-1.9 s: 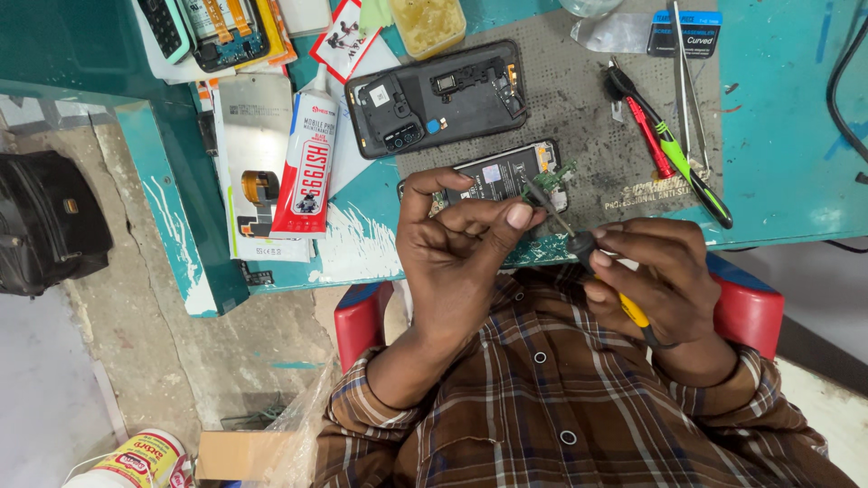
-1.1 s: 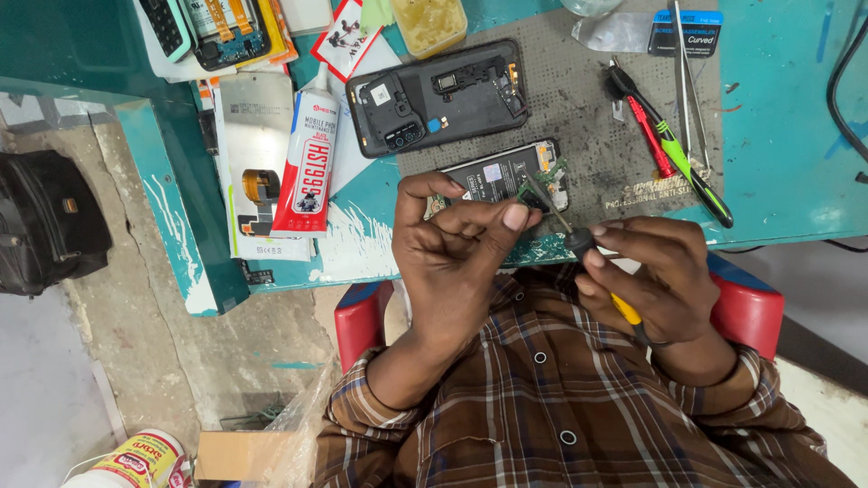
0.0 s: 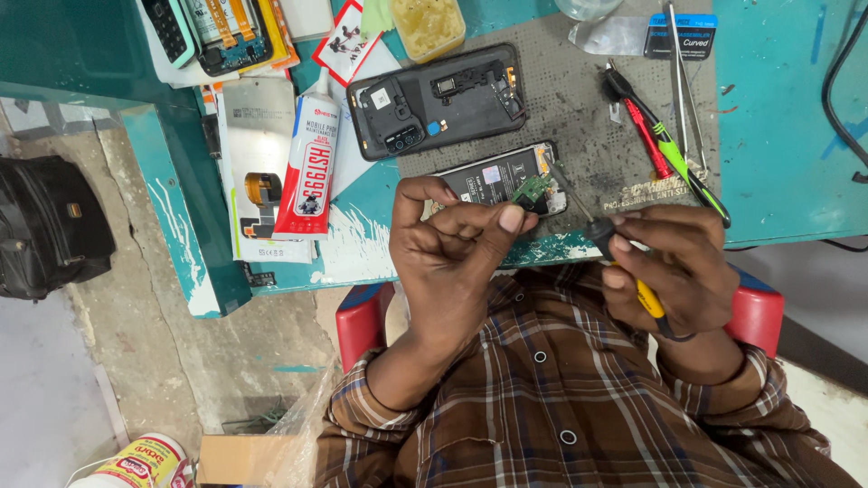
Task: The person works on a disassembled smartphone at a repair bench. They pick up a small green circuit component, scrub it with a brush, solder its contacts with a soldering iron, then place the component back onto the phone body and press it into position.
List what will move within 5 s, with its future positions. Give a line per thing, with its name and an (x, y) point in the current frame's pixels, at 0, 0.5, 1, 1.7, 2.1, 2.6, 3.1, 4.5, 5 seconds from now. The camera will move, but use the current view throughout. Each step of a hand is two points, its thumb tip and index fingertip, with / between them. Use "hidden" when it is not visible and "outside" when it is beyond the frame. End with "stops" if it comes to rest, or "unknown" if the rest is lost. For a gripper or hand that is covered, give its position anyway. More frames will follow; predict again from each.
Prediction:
small green circuit board: (533, 191) (532, 191) (546, 196) (573, 219) (572, 213) (552, 197) (548, 202) (541, 195) (541, 197)
yellow-handled soldering iron: (621, 260) (628, 263) (697, 240) (664, 184) (668, 188) (611, 267) (626, 265) (614, 273) (613, 270)
left hand: (508, 214)/(454, 198) (506, 214)/(451, 204) (514, 214)/(452, 196) (538, 237)/(520, 202) (538, 225)/(516, 189) (522, 215)/(473, 187) (519, 218)/(470, 192) (515, 216)/(461, 192) (517, 215)/(461, 193)
right hand: (602, 263)/(613, 244) (620, 264)/(623, 235) (725, 303)/(709, 225) (602, 213)/(638, 180) (604, 212)/(641, 189) (600, 270)/(618, 255) (616, 266)/(631, 247) (601, 274)/(620, 263) (606, 273)/(624, 260)

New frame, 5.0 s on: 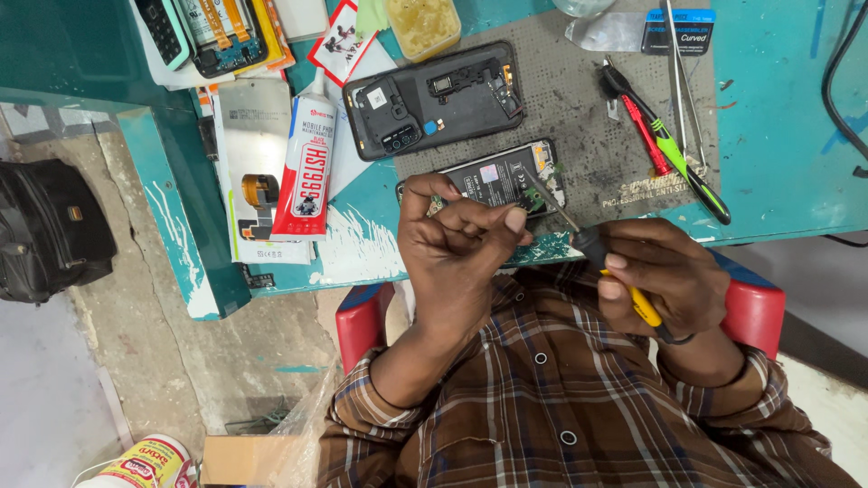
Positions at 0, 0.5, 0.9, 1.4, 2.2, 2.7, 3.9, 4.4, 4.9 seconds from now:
small green circuit board: (538, 197) (537, 197) (541, 198) (572, 223) (520, 195) (536, 199) (538, 192) (537, 198) (535, 198)
yellow-handled soldering iron: (612, 270) (620, 267) (626, 262) (644, 221) (655, 233) (618, 260) (617, 262) (627, 255) (629, 255)
left hand: (514, 215)/(458, 194) (508, 219)/(465, 193) (517, 219)/(463, 197) (543, 239)/(504, 200) (523, 216)/(516, 179) (527, 221)/(501, 157) (530, 225)/(482, 143) (532, 225)/(475, 139) (532, 224)/(476, 139)
right hand: (605, 273)/(623, 260) (601, 268)/(627, 261) (621, 272)/(637, 239) (593, 232)/(631, 211) (655, 263)/(656, 214) (607, 261)/(612, 241) (607, 259)/(611, 242) (617, 256)/(624, 231) (625, 253)/(626, 232)

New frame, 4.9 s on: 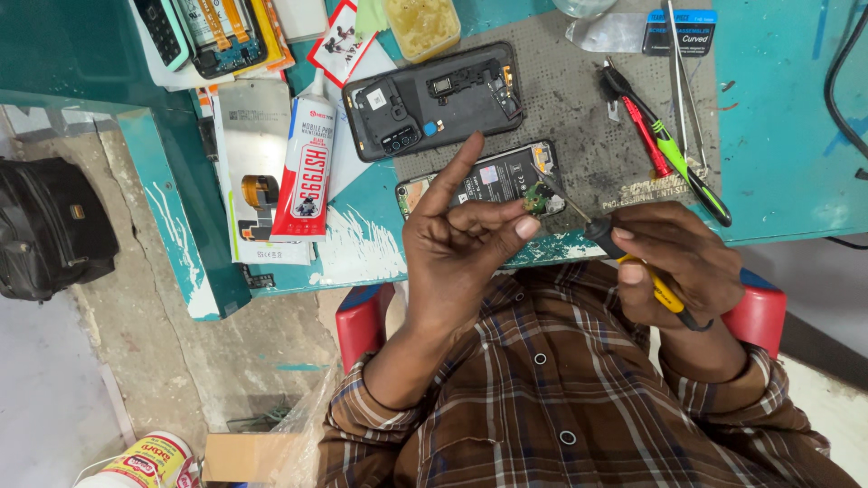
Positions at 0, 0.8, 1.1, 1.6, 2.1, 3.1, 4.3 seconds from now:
small green circuit board: (534, 201) (518, 189) (513, 197) (511, 196) (528, 199) stops
yellow-handled soldering iron: (628, 258) (647, 259) (653, 251) (621, 267) (608, 268) stops
left hand: (531, 226)/(475, 141) (520, 213)/(485, 140) (507, 209)/(497, 194) (512, 210)/(496, 190) (519, 219)/(513, 196) (501, 218)/(499, 207) (511, 218)/(509, 201)
right hand: (624, 256)/(625, 234) (648, 269)/(649, 228) (656, 261)/(652, 225) (609, 268)/(619, 240) (590, 273)/(603, 246) (588, 265)/(596, 253) (581, 270)/(594, 253)

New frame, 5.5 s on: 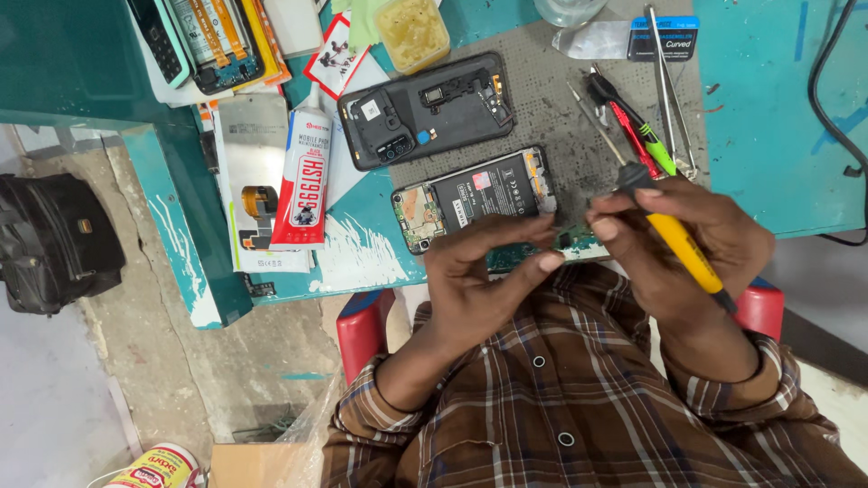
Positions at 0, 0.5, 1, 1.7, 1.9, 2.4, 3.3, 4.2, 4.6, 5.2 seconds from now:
small green circuit board: (575, 233) (524, 189) (534, 198) (532, 201) (532, 203) (531, 206) (529, 203) (548, 210) stops
yellow-handled soldering iron: (656, 213) (635, 269) (594, 275) (595, 276) (596, 277) (614, 274) (622, 269) (625, 227) (636, 265) (621, 269)
left hand: (554, 258)/(545, 222) (503, 216)/(504, 196) (511, 231)/(511, 212) (509, 233)/(511, 213) (510, 234)/(510, 215) (508, 232)/(510, 215) (506, 226)/(508, 209) (552, 231)/(538, 181) (528, 224)/(526, 202) (530, 233)/(473, 146)
right hand: (606, 219)/(640, 199) (628, 265)/(651, 222) (580, 276)/(587, 257) (582, 273)/(590, 256) (583, 274)/(590, 254) (606, 275)/(611, 258) (607, 266)/(612, 235) (586, 240)/(614, 199) (629, 276)/(636, 239) (601, 262)/(604, 249)

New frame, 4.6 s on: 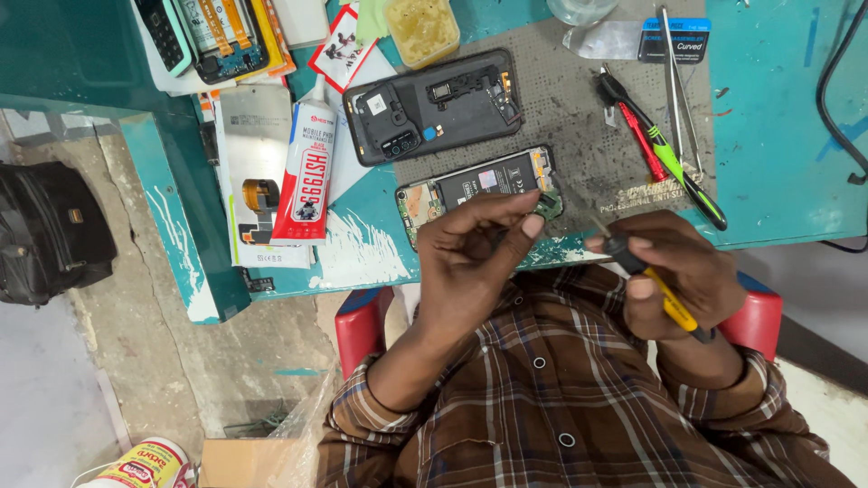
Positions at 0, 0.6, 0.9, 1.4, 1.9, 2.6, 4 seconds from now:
small green circuit board: (547, 206) (551, 212) (550, 208) (545, 204) (548, 205) (503, 247) (487, 238)
yellow-handled soldering iron: (643, 271) (627, 274) (623, 273) (621, 277) (642, 264) hidden hidden
left hand: (535, 227)/(533, 204) (537, 235)/(481, 146) (536, 232)/(487, 145) (521, 217)/(473, 143) (521, 220)/(481, 148) (489, 249)/(472, 196) (475, 247)/(459, 201)
right hand: (636, 281)/(644, 244) (607, 267)/(611, 253) (601, 264)/(607, 252) (598, 275)/(608, 258) (620, 263)/(639, 235) outside outside

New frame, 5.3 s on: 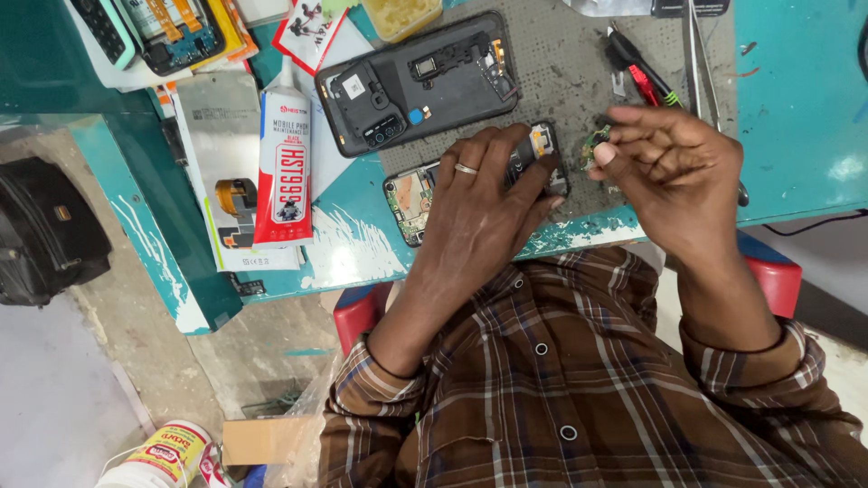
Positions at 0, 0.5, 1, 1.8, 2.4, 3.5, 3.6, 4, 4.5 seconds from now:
small green circuit board: (594, 148) (582, 149) (582, 162) (592, 163) (559, 173) (582, 167) (574, 169) (555, 178) (553, 186)
left hand: (555, 205)/(549, 159) (545, 175)/(540, 143) (540, 169)/(542, 151) (533, 161)/(539, 140) (532, 172)/(528, 157) (534, 212)/(540, 191) (532, 211)/(534, 195) (536, 219)/(539, 196) (539, 219)/(542, 193)
right hand: (604, 149)/(611, 119) (604, 182)/(602, 171) (596, 190)/(598, 181) (604, 185)/(610, 185) (588, 217)/(575, 192) (590, 196)/(577, 132) (585, 201)/(568, 134) (571, 206)/(541, 138) (564, 222)/(560, 171)

